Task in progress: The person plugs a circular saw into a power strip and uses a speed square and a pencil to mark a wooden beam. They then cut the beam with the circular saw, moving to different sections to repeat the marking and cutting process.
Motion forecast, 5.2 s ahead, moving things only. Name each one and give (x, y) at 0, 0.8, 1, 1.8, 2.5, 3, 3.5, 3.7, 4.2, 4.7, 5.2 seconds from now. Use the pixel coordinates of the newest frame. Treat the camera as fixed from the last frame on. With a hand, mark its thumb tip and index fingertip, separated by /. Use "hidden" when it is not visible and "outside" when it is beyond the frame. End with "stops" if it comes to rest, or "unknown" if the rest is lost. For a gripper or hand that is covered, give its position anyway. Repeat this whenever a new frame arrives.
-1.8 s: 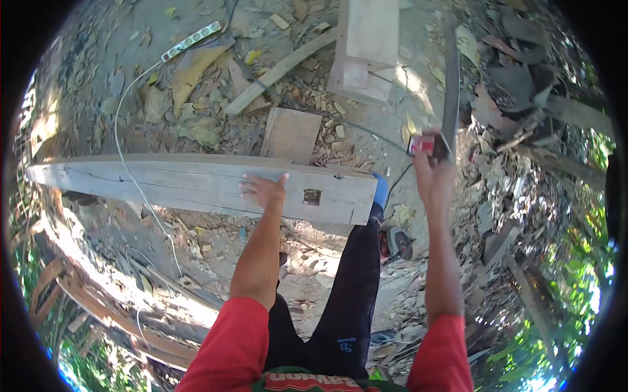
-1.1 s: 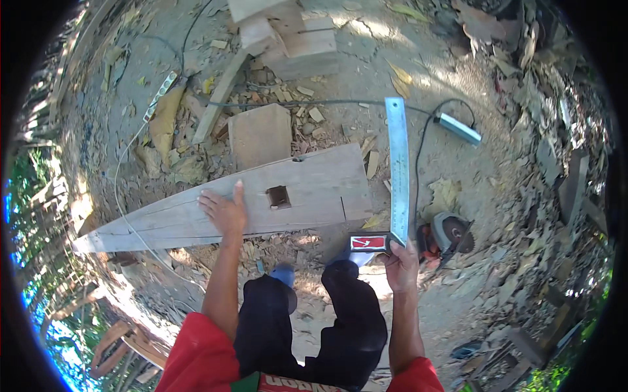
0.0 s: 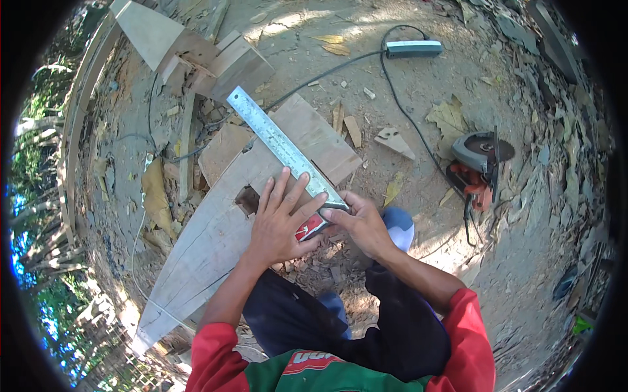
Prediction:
steel try square with red handle: (292, 159) (292, 157) (294, 156) (299, 158) (302, 156) (298, 153) (305, 152) (302, 160) (193, 140) (223, 144) (228, 140)
black pencil: hidden hidden hidden hidden hidden (321, 133) (343, 169) (493, 180) hidden hidden hidden
left hand: (316, 235)/(323, 195) (318, 229)/(324, 193) (318, 230)/(326, 194) (324, 233)/(331, 195) (324, 242)/(329, 195) (323, 240)/(328, 195) (323, 239)/(327, 194) (316, 248)/(305, 216) (188, 197)/(185, 175) (201, 182)/(195, 167) (225, 212)/(214, 206)
right hand: (326, 211)/(322, 202) (327, 207)/(318, 204) (329, 207)/(319, 204) (333, 209)/(326, 203) (470, 291)/(483, 275) (308, 133)/(306, 123) (334, 173)/(329, 160) (460, 166)/(462, 162) unknown

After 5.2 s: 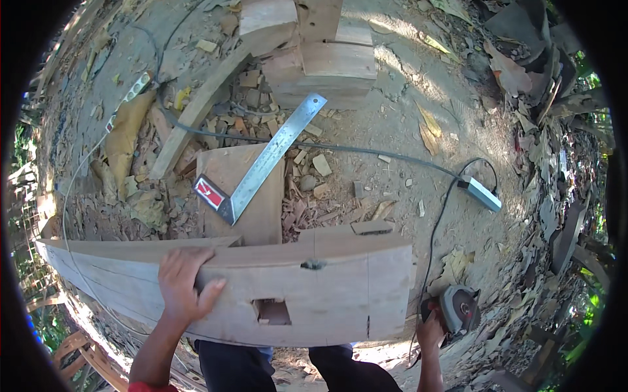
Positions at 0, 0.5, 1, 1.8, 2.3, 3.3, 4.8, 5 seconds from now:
steel try square with red handle: (263, 167) (263, 167) (263, 167) (266, 159) (302, 235) (351, 232) stops
black pencil: hidden hidden hidden hidden hidden (586, 233) (387, 227) (383, 228)
left hand: (223, 280)/(207, 256) (217, 277)/(205, 254) (224, 259)/(212, 243) (223, 198)/(232, 176) (257, 291)/(277, 252) (312, 291)/(330, 256) (311, 286)/(330, 258) (310, 286)/(329, 258)
right hand: (423, 321)/(436, 309) (415, 313)/(428, 308) (417, 302)/(427, 297) (419, 303)/(427, 301) (509, 381)/(505, 364) (564, 226)/(557, 214) (381, 225)/(377, 227) (376, 227)/(374, 230)

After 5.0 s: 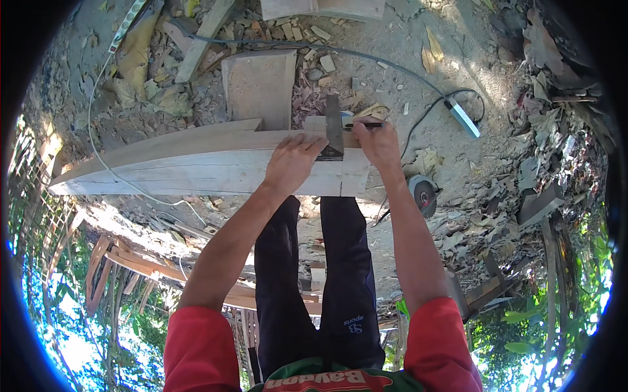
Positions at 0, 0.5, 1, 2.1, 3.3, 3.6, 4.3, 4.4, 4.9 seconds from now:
steel try square with red handle: (335, 130) (337, 130) (320, 130) (240, 61) (231, 60) stops
black pencil: (364, 125) (356, 127) (515, 175) hidden hidden hidden hidden hidden hidden
red circular saw: (420, 197) (420, 197) (420, 197) (420, 197) (408, 223) (378, 242) (317, 221) stops
left hand: (309, 156)/(323, 139) (307, 158)/(323, 139) (294, 164)/(307, 140) (272, 85)/(255, 79) (247, 124)/(238, 120) (262, 122)/(250, 113) (246, 124)/(236, 118) stops
right hand: (359, 125)/(358, 124) (348, 128)/(354, 130) (506, 178)/(502, 168) (393, 227)/(391, 221) (403, 229)/(409, 218) (373, 269)/(385, 253) (313, 242)/(321, 235) stops

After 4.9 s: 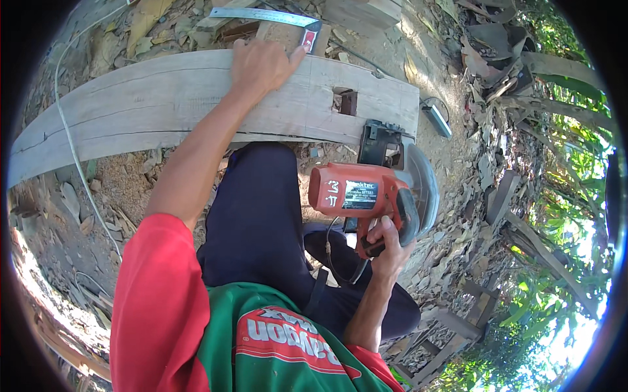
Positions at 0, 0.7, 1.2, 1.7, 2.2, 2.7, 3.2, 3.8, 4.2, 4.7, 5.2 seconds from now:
red circular saw: (376, 189) (375, 184) (378, 172) (380, 165) (381, 154) (384, 147) (385, 136) (386, 125) (387, 117) (389, 108) (388, 98)
right hand: (385, 217)/(385, 218) (387, 214)/(387, 211) (393, 201)/(390, 202) (396, 194)/(395, 192) (398, 183)/(396, 181) (399, 176)/(396, 176) (399, 163)/(399, 160) (401, 151)/(400, 147) (402, 143)/(401, 140) (404, 132)/(403, 134) (407, 119)/(404, 121)

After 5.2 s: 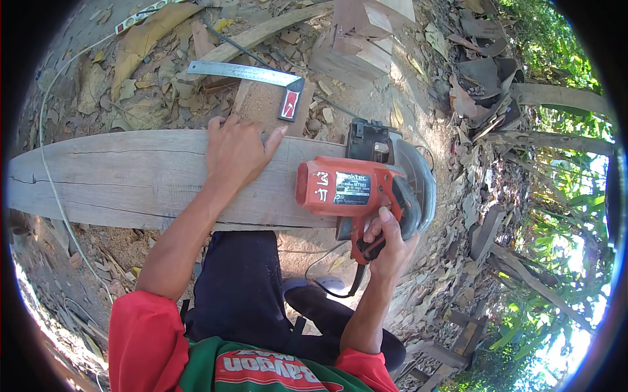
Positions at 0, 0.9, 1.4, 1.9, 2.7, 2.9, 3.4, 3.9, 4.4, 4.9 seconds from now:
steel try square with red handle: (258, 73) (258, 73) (258, 73) (258, 73) (258, 73) (258, 73) (258, 73) (258, 73) (265, 74) outside
red circular saw: (368, 184) (371, 140) (381, 113) (385, 124) (422, 286) (401, 291) hidden hidden hidden (387, 281)
long wooden beam with square mortise: (198, 179) (198, 179) (198, 179) (198, 179) (198, 179) (198, 179) (198, 179) (178, 181) (191, 188) (184, 193)
left hand: (281, 132)/(257, 136) (281, 133)/(257, 137) (283, 132)/(258, 138) (281, 132)/(259, 139) (273, 132)/(249, 131) (280, 132)/(256, 128) (288, 131)/(261, 135) (266, 132)/(243, 134) (263, 141)/(250, 140) (264, 141)/(250, 140)
right hand: (385, 210)/(382, 208) (395, 150)/(388, 148) (398, 115)/(392, 123) (399, 141)/(393, 143) (404, 270)/(410, 271) (373, 279)/(383, 278) (376, 221)/(378, 217) (368, 148)/(375, 152) (285, 106)/(304, 108) outside/(404, 14)

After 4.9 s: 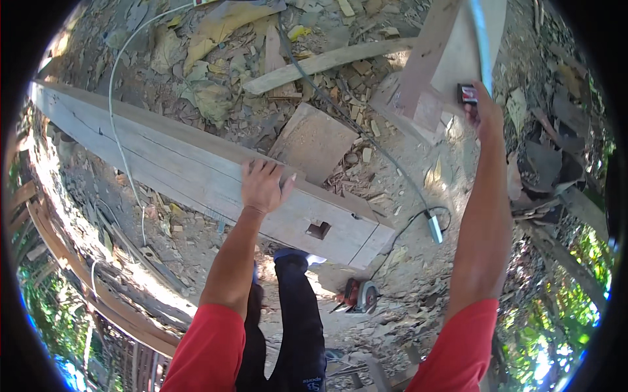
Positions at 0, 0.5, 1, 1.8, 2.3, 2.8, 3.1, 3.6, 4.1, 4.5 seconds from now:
steel try square with red handle: (484, 57) (473, 45) stops
long wooden beam with square mortise: (226, 178) (225, 179) (215, 170) (242, 200) (247, 177) (263, 144) (107, 94) stops
left hand: (291, 176)/(282, 170) (293, 175)/(282, 170) (276, 208)/(275, 206) (335, 237)/(341, 229) (335, 220)/(341, 211) (353, 195)/(360, 185) (358, 221)/(361, 216) (286, 268)/(281, 261) (201, 348)/(216, 346) (185, 348)/(195, 340)
right hand: (477, 82)/(470, 96) (331, 217)/(347, 197) (338, 215)/(352, 195) (357, 202)/(364, 203) (376, 179)/(378, 186) (397, 145)/(394, 152) (409, 172)/(407, 174) (390, 219)/(392, 219) (266, 281)/(273, 277) (225, 277)/(231, 275)

